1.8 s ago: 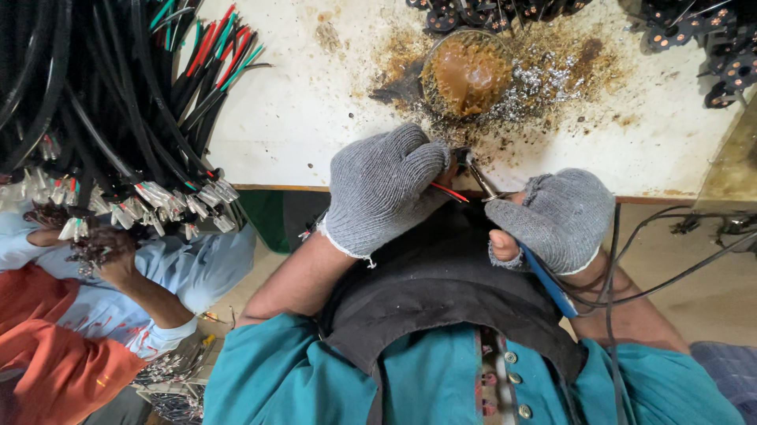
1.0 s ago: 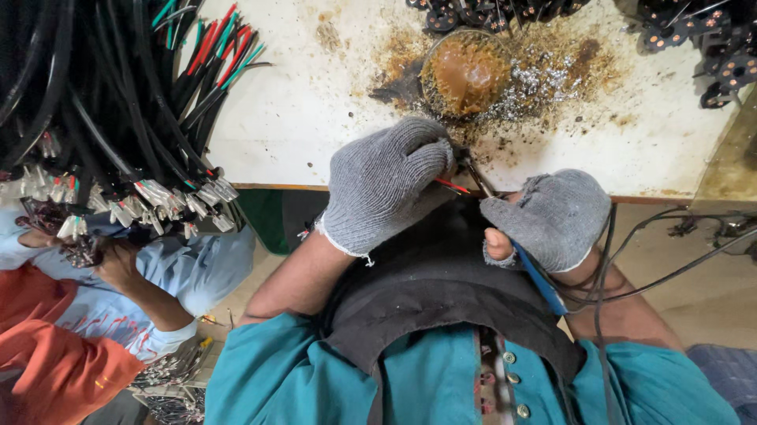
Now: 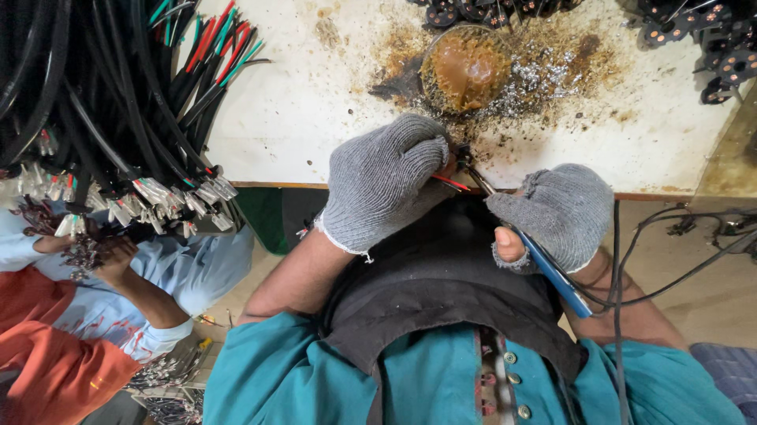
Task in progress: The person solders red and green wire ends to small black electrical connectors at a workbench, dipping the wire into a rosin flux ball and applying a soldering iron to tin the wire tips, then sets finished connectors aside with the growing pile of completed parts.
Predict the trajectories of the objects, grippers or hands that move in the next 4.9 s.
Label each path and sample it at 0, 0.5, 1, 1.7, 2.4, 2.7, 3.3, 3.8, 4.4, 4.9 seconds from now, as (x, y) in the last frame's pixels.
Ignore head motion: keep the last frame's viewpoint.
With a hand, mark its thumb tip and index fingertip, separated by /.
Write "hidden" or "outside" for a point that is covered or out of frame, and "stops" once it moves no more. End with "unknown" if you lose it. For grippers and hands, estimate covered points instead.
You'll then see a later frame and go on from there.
blue-handled soldering iron: (523, 236) (512, 238) (516, 240) (545, 194) (527, 242) (545, 239) (536, 176) (534, 192) (559, 188) (541, 194)
black cable with red and green wires: (438, 177) (438, 176) (439, 176) (438, 175) (439, 175) (439, 176) (439, 178) (443, 177) (442, 186) (444, 194)
left hand: (450, 178)/(445, 157) (452, 181)/(442, 163) (450, 183)/(446, 158) (453, 182)/(444, 161) (451, 183)/(443, 163) (450, 183)/(443, 162) (452, 183)/(446, 154) (454, 183)/(444, 156) (445, 199)/(444, 180) (449, 207)/(445, 196)
right hand: (490, 227)/(489, 209) (491, 229)/(487, 220) (484, 227)/(487, 212) (500, 173)/(513, 185) (497, 222)/(488, 213) (499, 216)/(505, 206) (476, 169)/(502, 156) (465, 185)/(474, 173) (480, 198)/(494, 177) (467, 188)/(478, 188)

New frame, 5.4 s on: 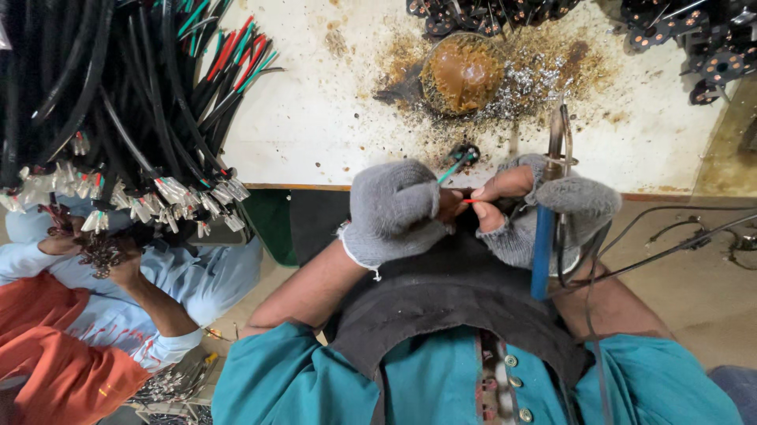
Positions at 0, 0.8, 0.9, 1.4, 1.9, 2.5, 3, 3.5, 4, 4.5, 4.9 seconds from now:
blue-handled soldering iron: (549, 201) (579, 177) (584, 171) (592, 164) (594, 168) (585, 167) (576, 174) (574, 183) (574, 193) (531, 181) (533, 179)
black cable with red and green wires: (447, 198) (394, 91) (393, 88) (393, 90) (391, 86) (391, 87) (390, 89) (410, 183) (455, 201) (447, 171) (445, 167)
small round black connector: (467, 155) (395, 21) (401, 19) (399, 18) (409, 13) (409, 19) (405, 19) (453, 100) (494, 170) (477, 161) (475, 158)
left hand: (457, 220)/(446, 210) (410, 100)/(394, 91) (418, 95)/(399, 87) (417, 87)/(399, 88) (415, 84)/(398, 85) (419, 82)/(401, 85) (418, 86)/(398, 87) (434, 178)/(415, 176) (470, 237)/(458, 216) (445, 196)/(438, 172) (446, 192)/(442, 167)
right hand: (473, 207)/(485, 200) (511, 163)/(544, 161) (518, 168)/(580, 149) (532, 162)/(588, 140) (558, 196)/(548, 165) (540, 182)/(525, 179) (526, 197)/(548, 165) (503, 187)/(515, 169) (494, 177)/(509, 162) (512, 163)/(511, 154) (474, 174)/(493, 166)

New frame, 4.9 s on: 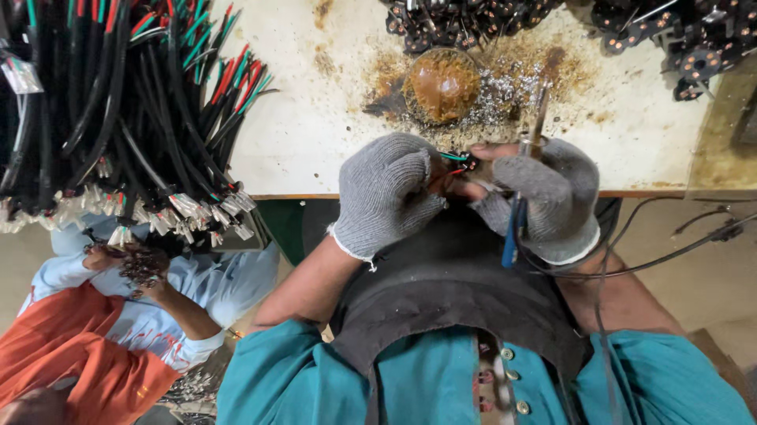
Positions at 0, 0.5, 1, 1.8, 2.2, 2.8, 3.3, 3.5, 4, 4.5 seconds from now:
blue-handled soldering iron: (524, 179) (510, 183) (508, 183) (529, 238) (513, 237) (515, 238) (527, 243) (515, 243) (516, 243) (529, 245)
left hand: (440, 196)/(434, 172) (444, 186)/(441, 170) (448, 182)/(442, 170) stops
right hand: (467, 177)/(483, 169) (468, 182)/(472, 168) (466, 177)/(468, 164) (494, 226)/(498, 212) (495, 230)/(516, 241) (493, 234)/(489, 222) (493, 236)/(492, 219) (500, 237)/(502, 236) (499, 241)/(491, 225) (504, 233)/(498, 223)

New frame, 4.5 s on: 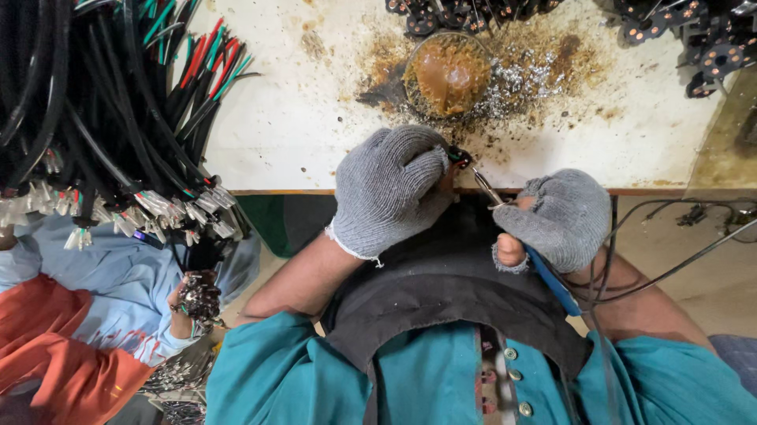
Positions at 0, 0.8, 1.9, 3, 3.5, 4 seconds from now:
blue-handled soldering iron: (524, 241) (532, 234) (531, 181) (517, 154) (509, 186) (537, 191)
right hand: (499, 228)/(494, 218) (495, 214)/(506, 199) (520, 143)/(530, 144) (500, 156)/(495, 144) (480, 168)/(479, 165) (483, 172)/(504, 173)

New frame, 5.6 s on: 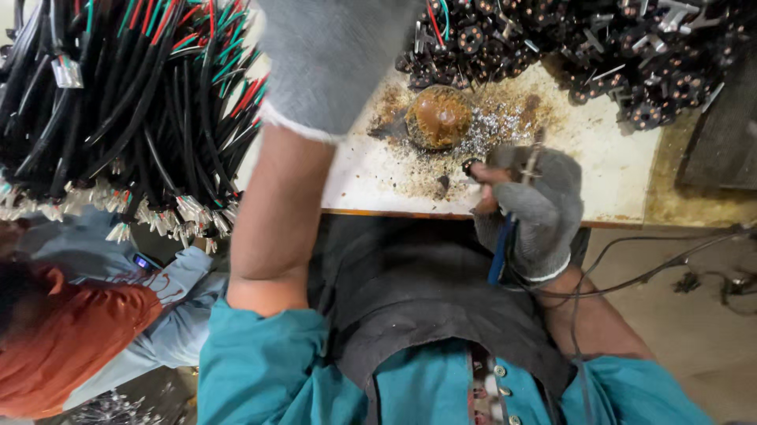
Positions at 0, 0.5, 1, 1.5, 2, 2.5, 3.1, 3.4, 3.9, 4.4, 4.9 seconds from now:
blue-handled soldering iron: (515, 207) (500, 204) (500, 206) (539, 231) (524, 235) (549, 242) (545, 265) (541, 252) (528, 222) (537, 226) (537, 221)
black cable with red and green wires: hidden hidden (206, 127) (415, 230) (445, 231) (438, 240) (434, 234) (434, 224) (433, 215) stops
right hand: (484, 180)/(496, 183) (455, 189)/(470, 191) (454, 189)/(470, 196) (468, 221)/(479, 199) (461, 235)/(459, 228) (472, 239)/(480, 229) (481, 242)/(475, 242) (483, 241)/(485, 236) (459, 239)/(470, 224) (469, 234)/(479, 224) (468, 229)/(482, 216)

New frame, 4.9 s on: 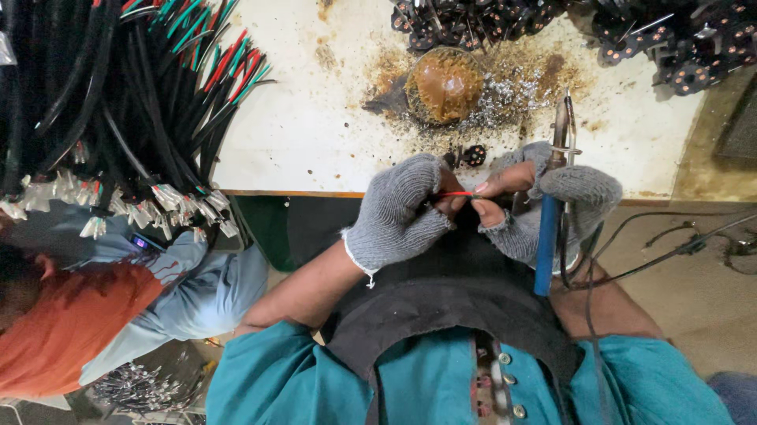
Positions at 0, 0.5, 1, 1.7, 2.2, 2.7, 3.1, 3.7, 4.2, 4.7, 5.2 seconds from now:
blue-handled soldering iron: (552, 198) (557, 201) (559, 207) (538, 177) (519, 178) (511, 190) (526, 230) (522, 248) (513, 248) (519, 248) (521, 250)
small round black connector: (474, 156) (474, 156) (474, 156) (474, 156) (475, 156) (458, 164) stops
black cable with red and green wires: (440, 195) (443, 198) (439, 223) (382, 113) (374, 115) (417, 176) (437, 181) (445, 182) stops
left hand: (455, 202)/(450, 197) (457, 208)/(451, 199) (459, 234)/(444, 217) (413, 115)/(391, 113) (411, 112)/(393, 109) (440, 186)/(427, 175) (454, 198)/(436, 179) (453, 196)/(440, 178) stops
right hand: (475, 208)/(491, 193) (479, 207)/(491, 195) (481, 207)/(496, 203) (482, 163)/(519, 166) (474, 168)/(489, 168) (467, 195)/(486, 173) (488, 255)/(507, 200) (493, 237)/(488, 216) (496, 233)/(488, 221) (494, 239)/(486, 218) (496, 247)/(489, 226)

